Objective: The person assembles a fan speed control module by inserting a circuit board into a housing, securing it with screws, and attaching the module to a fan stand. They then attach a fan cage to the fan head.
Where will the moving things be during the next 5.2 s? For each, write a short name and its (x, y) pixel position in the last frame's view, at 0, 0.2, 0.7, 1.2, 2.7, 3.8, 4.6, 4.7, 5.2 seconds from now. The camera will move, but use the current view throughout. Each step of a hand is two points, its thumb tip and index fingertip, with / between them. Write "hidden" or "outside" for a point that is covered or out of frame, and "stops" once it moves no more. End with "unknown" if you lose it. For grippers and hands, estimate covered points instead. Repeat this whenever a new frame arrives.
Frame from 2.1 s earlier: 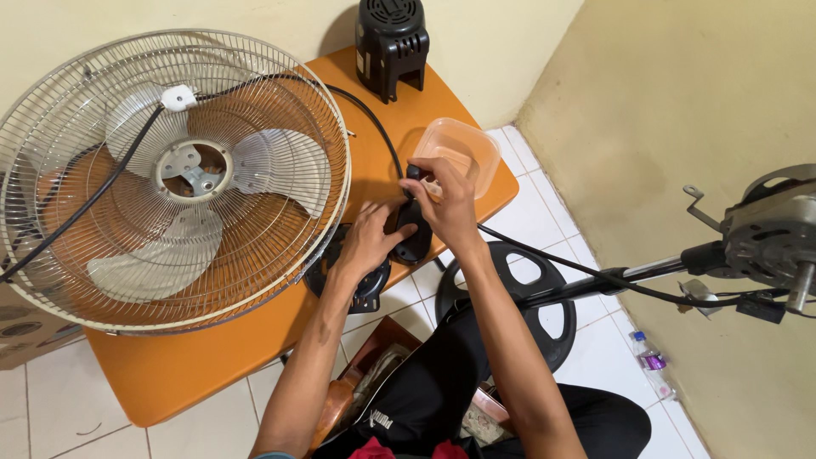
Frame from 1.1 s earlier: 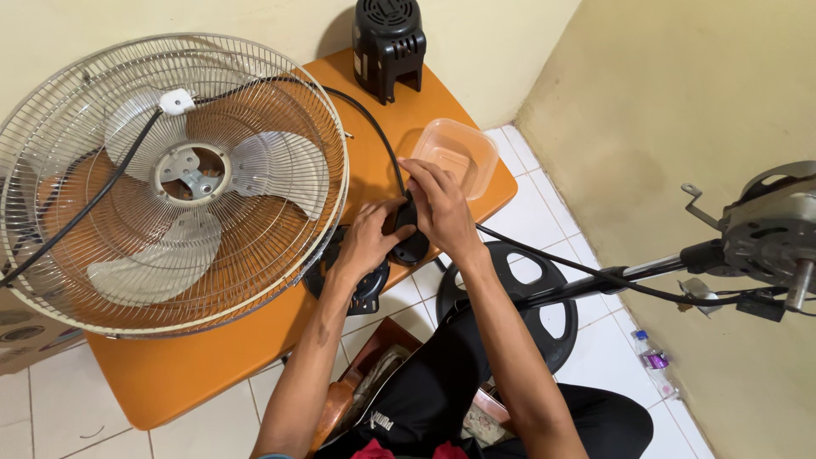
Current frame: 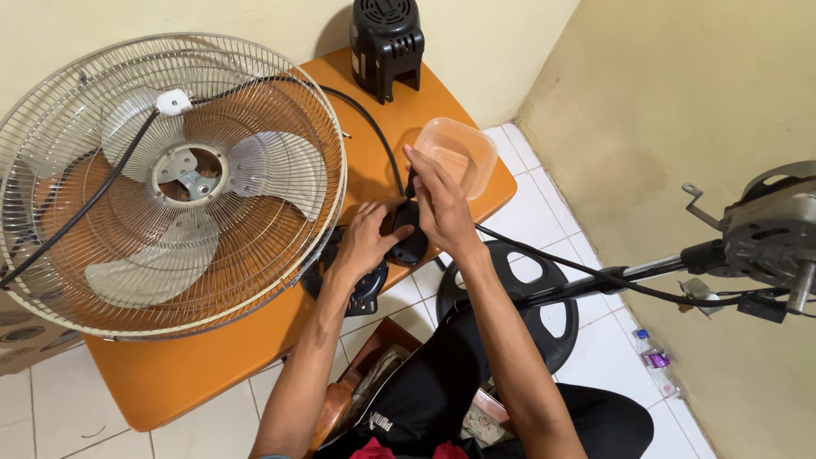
left hand: (413, 229)/(401, 199) (413, 229)/(401, 198) (413, 228)/(401, 200) (412, 231)/(400, 202) (412, 229)/(400, 201) (410, 232)/(393, 216) (411, 231)/(397, 205) stops
right hand: (416, 180)/(406, 148) (414, 173)/(403, 155) (406, 183)/(415, 166) (403, 187)/(408, 150) (402, 185)/(406, 166) (395, 194)/(404, 161) (400, 183)/(411, 158) (401, 189)/(413, 156) (416, 188)/(396, 164)

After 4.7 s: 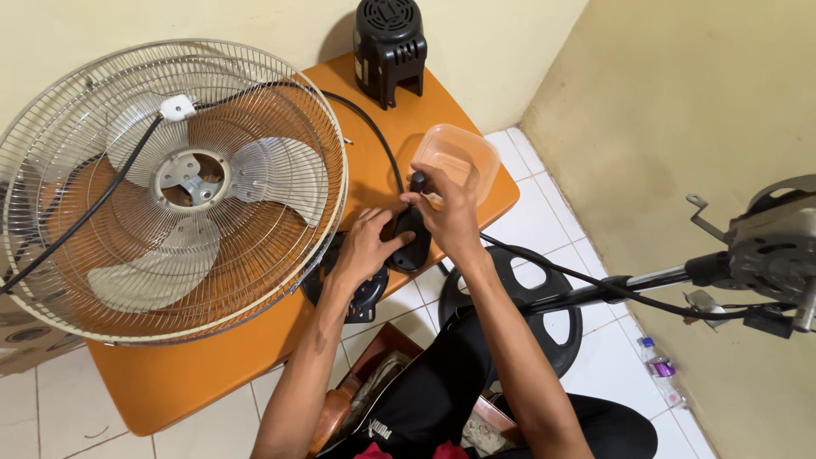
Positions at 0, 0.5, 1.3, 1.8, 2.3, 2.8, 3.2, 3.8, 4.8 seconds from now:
left hand: (414, 237)/(400, 209) (414, 235)/(403, 208) (414, 239)/(401, 216) (407, 239)/(395, 189) (413, 247)/(398, 192) (429, 193)/(415, 183) (421, 200)/(417, 181) (430, 203)/(415, 189) (428, 203)/(413, 190)
right hand: (404, 196)/(416, 163) (419, 196)/(399, 171) (407, 207)/(415, 183) (407, 217)/(421, 201) (409, 220)/(416, 206) stops

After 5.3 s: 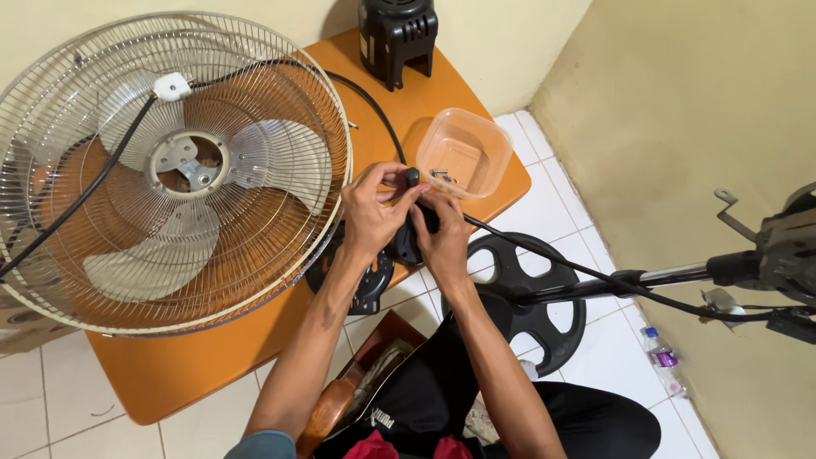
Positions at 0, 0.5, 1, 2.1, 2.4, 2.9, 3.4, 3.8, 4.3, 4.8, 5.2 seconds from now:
black-handled screwdriver: (411, 180) (410, 180) (402, 171) (393, 196) (395, 184) (400, 168) (398, 172) (397, 171) (396, 170) (406, 188) (396, 208)
clear plastic container: (464, 153) (464, 153) (464, 153) (464, 153) (464, 153) (466, 154) (464, 157) (463, 154) (466, 164) (471, 170) (471, 170)
small metal screw: hidden hidden hidden hidden hidden hidden hidden hidden hidden (440, 183) (432, 199)
left hand: (422, 186)/(409, 169) (419, 189)/(411, 168) (412, 181)/(408, 153) (414, 206)/(403, 194) (412, 183)/(403, 176) (424, 165)/(412, 165) (420, 169)/(411, 169) (419, 170)/(411, 169) (418, 166)/(409, 164) (433, 191)/(427, 176) (423, 213)/(415, 205)
right hand: (413, 209)/(420, 194) (411, 208)/(419, 196) (406, 209)/(421, 193) (468, 167)/(464, 156) (446, 175)/(438, 170) (435, 174)/(441, 173) (446, 170)/(447, 168) (435, 176)/(432, 173) (441, 181)/(438, 178) (445, 185)/(438, 189) (439, 203)/(435, 194)

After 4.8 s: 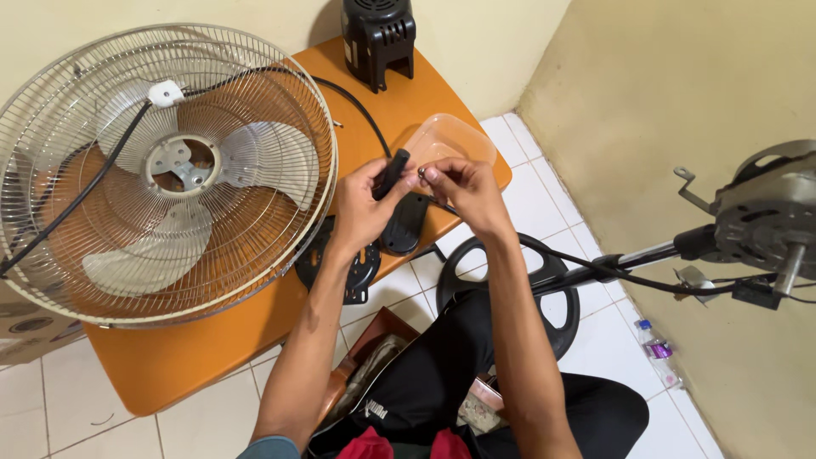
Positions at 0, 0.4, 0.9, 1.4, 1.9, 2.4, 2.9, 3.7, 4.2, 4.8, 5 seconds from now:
black-handled screwdriver: (389, 176) (380, 195) (399, 202) (448, 190) (462, 210) (444, 215) (424, 216) (403, 223) stops
small metal screw: (422, 171) (416, 187) (408, 207) (400, 225) (403, 239) (397, 240) (397, 240) hidden hidden hidden hidden
left hand: (414, 177)/(409, 164) (406, 198)/(399, 192) (404, 216)/(407, 207) (395, 232)/(395, 224) (392, 241)/(395, 232) (391, 247)/(394, 230) (389, 245)/(393, 230) (388, 247)/(392, 230) (403, 233)/(398, 217) (399, 233)/(399, 208) (400, 233)/(397, 209)
right hand: (427, 172)/(421, 178) (421, 188)/(417, 181) (419, 194)/(418, 183) (472, 176)/(469, 172) (484, 197)/(481, 194) (461, 203)/(461, 195) (432, 209)/(435, 194) (401, 233)/(401, 203) (396, 242)/(406, 201) (420, 215)/(419, 196) (407, 242)/(409, 221)

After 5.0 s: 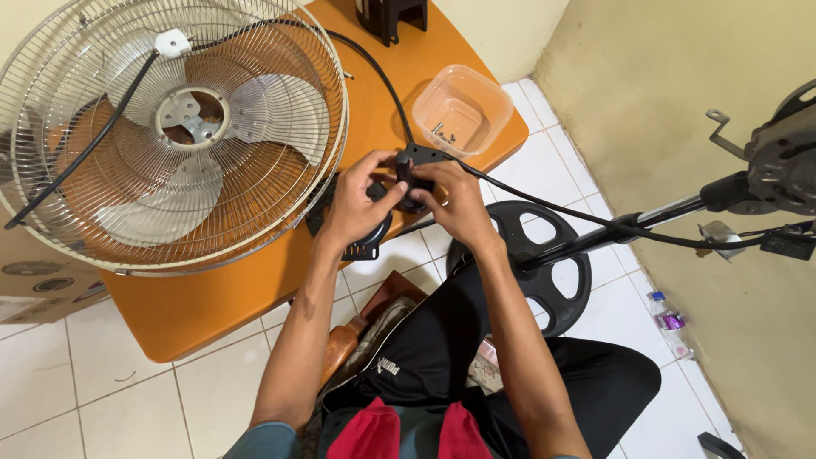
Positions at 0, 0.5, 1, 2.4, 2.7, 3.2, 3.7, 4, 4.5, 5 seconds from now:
left hand: (405, 184)/(402, 159) (404, 178)/(402, 150) (421, 180)/(404, 160) (415, 184)/(401, 163) (403, 177)/(403, 156) (407, 183)/(404, 165) (413, 185)/(403, 166) (407, 180)/(408, 155) (410, 189)/(408, 167) (419, 186)/(405, 169)
right hand: (413, 195)/(415, 173) (408, 211)/(409, 183) stops

